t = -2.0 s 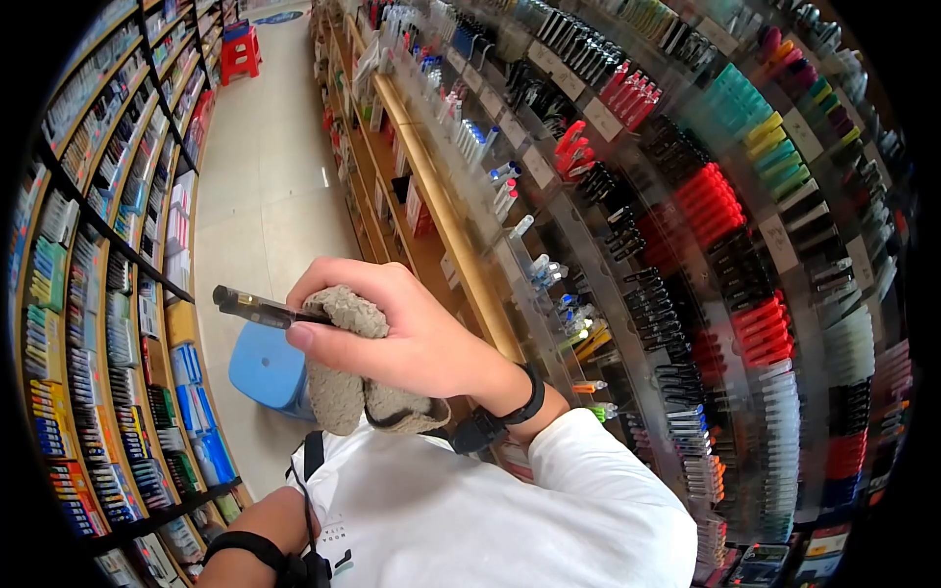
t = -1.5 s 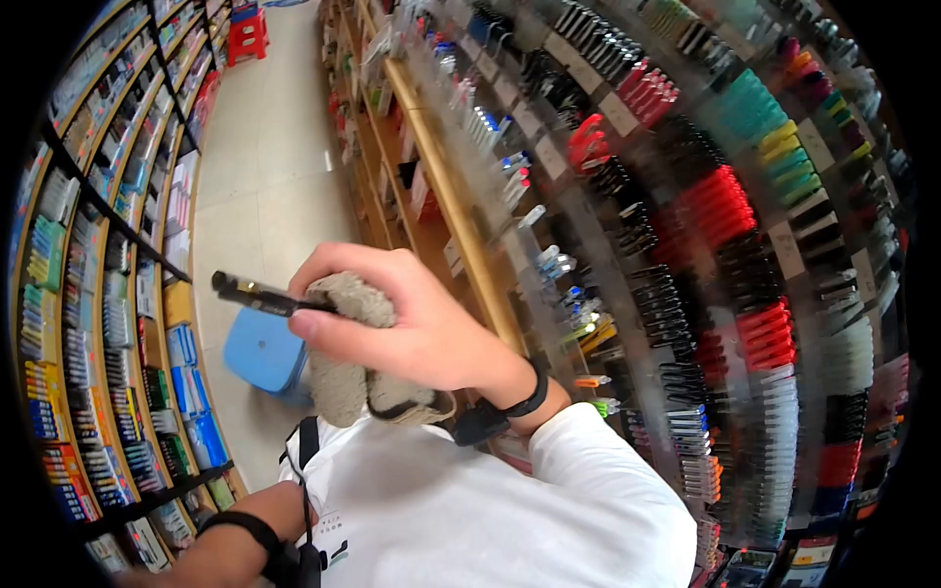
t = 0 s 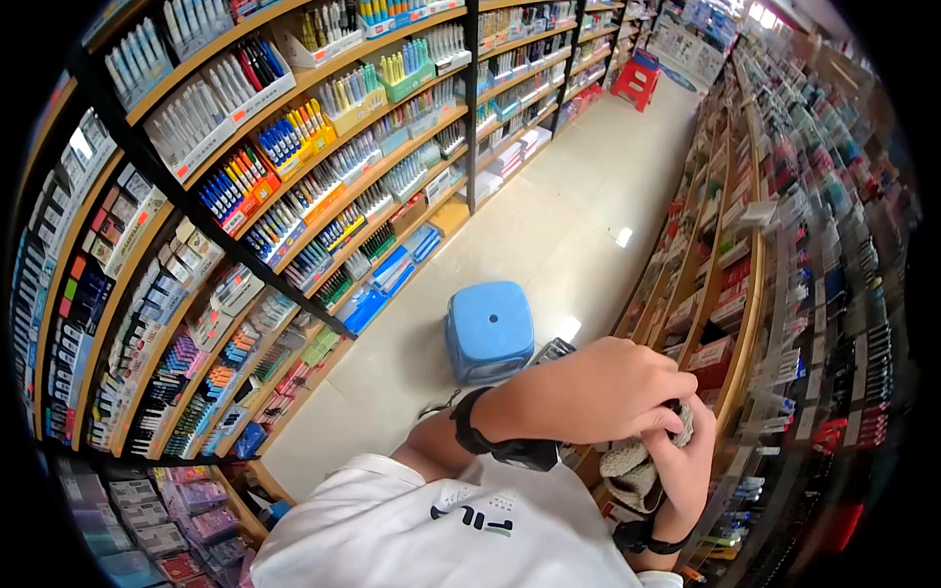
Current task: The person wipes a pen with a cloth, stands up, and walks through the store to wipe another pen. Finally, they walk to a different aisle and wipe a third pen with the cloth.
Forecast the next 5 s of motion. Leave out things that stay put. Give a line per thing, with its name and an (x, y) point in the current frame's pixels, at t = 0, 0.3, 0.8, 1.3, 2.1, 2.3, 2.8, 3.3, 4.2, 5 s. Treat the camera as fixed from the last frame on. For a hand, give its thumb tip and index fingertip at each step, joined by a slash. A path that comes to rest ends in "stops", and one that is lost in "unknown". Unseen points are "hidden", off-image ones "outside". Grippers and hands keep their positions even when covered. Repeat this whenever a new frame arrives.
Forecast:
black pen: (676, 406) (675, 390) (652, 392) (628, 394) (646, 395) (639, 408) (616, 436) (627, 428) (648, 412) hidden
gray-beige cloth: (637, 463) (636, 456) (608, 460) (609, 469) (618, 472) (628, 467) (626, 479) (624, 477) (653, 476) (621, 487)
left hand: (674, 425)/(674, 403) (674, 409)/(653, 388) (662, 410)/(612, 399) (631, 410)/(612, 391) (642, 379)/(653, 362) (636, 415)/(641, 398) (600, 436)/(601, 412) (622, 447)/(628, 430) (628, 391)/(640, 369) (648, 457)/(647, 443)
right hand: (649, 429)/(657, 398) (648, 427)/(677, 391) (618, 421)/(623, 408) (603, 428)/(614, 419) (616, 431)/(628, 435) (619, 439)/(623, 426) (606, 458)/(616, 435) (605, 460)/(638, 403) (635, 445)/(652, 440) (626, 456)/(642, 434)

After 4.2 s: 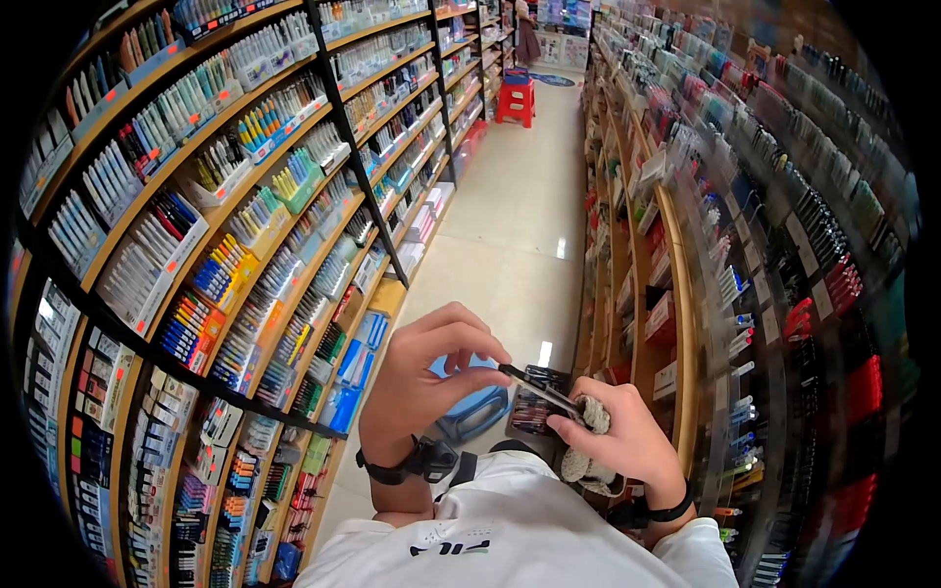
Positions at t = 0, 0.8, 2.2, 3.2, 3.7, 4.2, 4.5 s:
gray-beige cloth: (590, 445) (563, 465) (559, 476) (544, 476) stops
left hand: (508, 383)/(504, 361) (562, 431)/(553, 419) (552, 439)/(539, 422) (512, 401)/(501, 380) (530, 444)/(531, 433) (543, 443)/(539, 431) (543, 442)/(537, 428)
right hand: (555, 425)/(575, 416) (555, 438)/(560, 414) (555, 446)/(556, 417) (529, 446)/(547, 430) (539, 452)/(536, 422) (547, 447)/(551, 429) (541, 448)/(541, 432)

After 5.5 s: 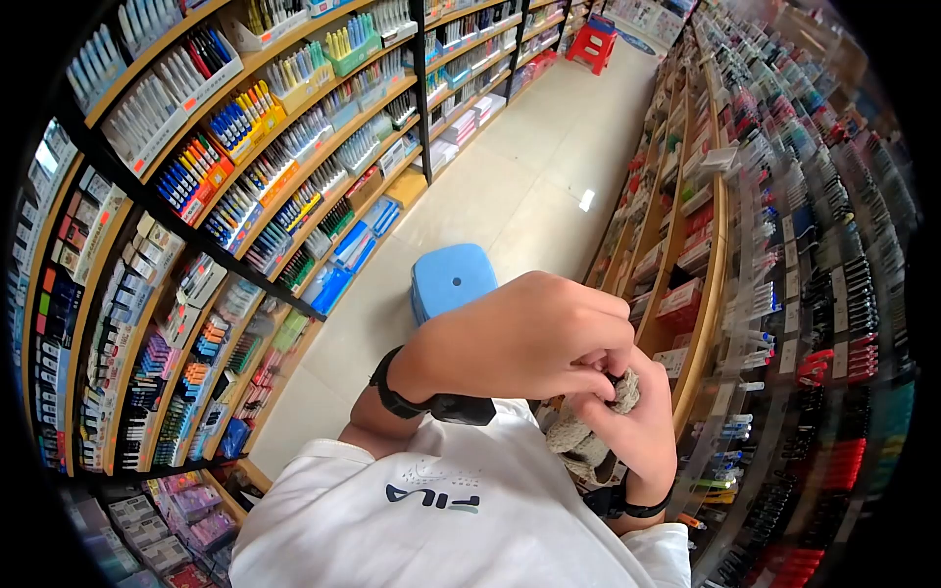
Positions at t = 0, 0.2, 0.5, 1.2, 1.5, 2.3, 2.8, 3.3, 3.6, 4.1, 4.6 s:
black pen: (613, 382) (618, 354) (615, 363) (619, 345) (592, 326) (521, 319) (488, 315) (453, 288) (412, 288) (281, 245) (260, 194)
gray-beige cloth: (588, 434) (589, 426) (593, 422) (580, 422) (576, 423) (520, 394) (498, 369) (476, 354) (445, 341) (411, 277) (323, 193)
left hand: (605, 385)/(611, 366) (602, 348)/(607, 323) (603, 359)/(609, 339) (609, 329)/(601, 306) (584, 286)/(557, 272) (510, 342)/(505, 335) (479, 319)/(477, 308) (435, 300)/(435, 288) (384, 283)/(385, 270) (270, 235)/(274, 233) (263, 199)/(262, 190)
right hand: (577, 395)/(583, 362) (574, 384)/(595, 373) (577, 383)/(594, 369) (571, 380)/(594, 368) (560, 379)/(588, 379) (535, 357)/(528, 335) (494, 357)/(507, 314) (468, 329)/(469, 304) (439, 319)/(440, 302) (435, 223)/(423, 226) (353, 151)/(339, 156)

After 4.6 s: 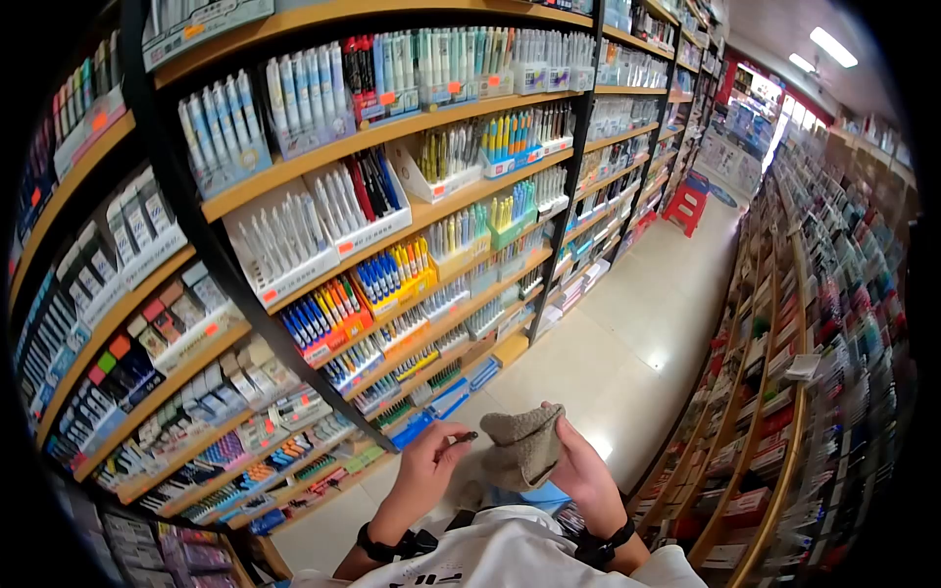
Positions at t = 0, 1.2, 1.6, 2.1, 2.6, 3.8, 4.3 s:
black pen: (460, 438) hidden (551, 378) (550, 390) (554, 405) (561, 424) (566, 392)
gray-beige cloth: (520, 445) (556, 407) (574, 397) (587, 408) (561, 424) (535, 440) (536, 409)
left hand: (463, 445)/(463, 434) (559, 384)/(566, 368) (536, 388)/(527, 378) (517, 408)/(525, 393) (497, 413)/(509, 403) (425, 410)/(415, 388) (405, 396)/(397, 369)
right hand: (563, 417)/(538, 407) (573, 400)/(573, 371) (602, 391)/(587, 376) (613, 406)/(611, 390) (577, 416)/(584, 396) (547, 440)/(554, 420) (552, 406)/(560, 394)

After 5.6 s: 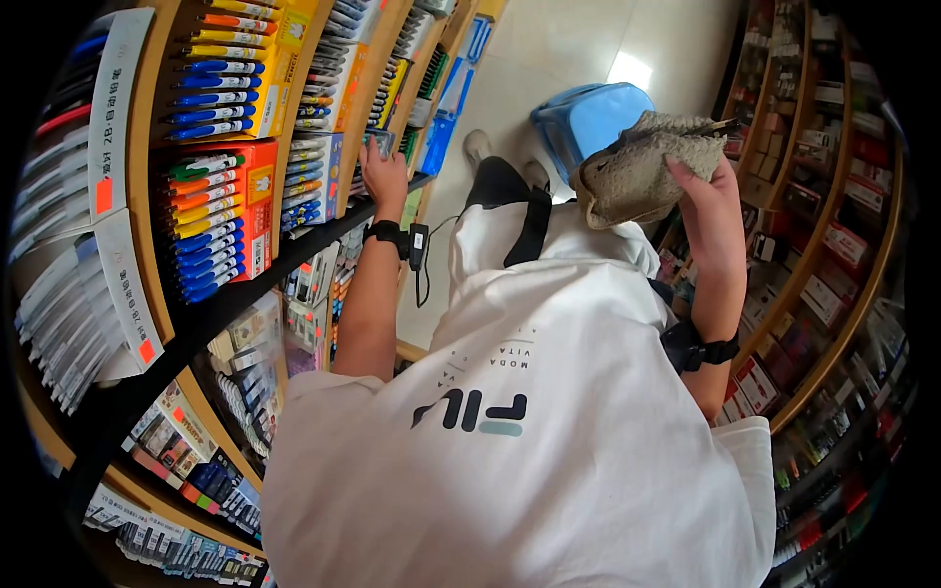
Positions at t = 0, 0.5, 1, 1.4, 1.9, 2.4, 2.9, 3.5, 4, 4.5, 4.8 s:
black pen: (688, 131) (691, 130) (656, 211) (632, 248) (609, 250) (487, 201) (455, 212) outside hidden hidden hidden
gray-beige cloth: (647, 171) (650, 174) (672, 226) (670, 241) (651, 234) (494, 223) (478, 184) (646, 7) hidden hidden hidden
left hand: (398, 154)/(373, 136) (490, 145)/(496, 131) (620, 244)/(614, 237) (610, 271)/(600, 259) (567, 277)/(566, 274) (467, 286)/(451, 265) (444, 252)/(434, 244) (528, 7)/(516, 12) unknown
right hand: (671, 159)/(669, 133) (674, 163)/(669, 135) (693, 211)/(685, 176) (708, 227)/(698, 198) (694, 227)/(676, 185) (506, 238)/(486, 187) (490, 195)/(467, 150) (666, 13)/outside unknown

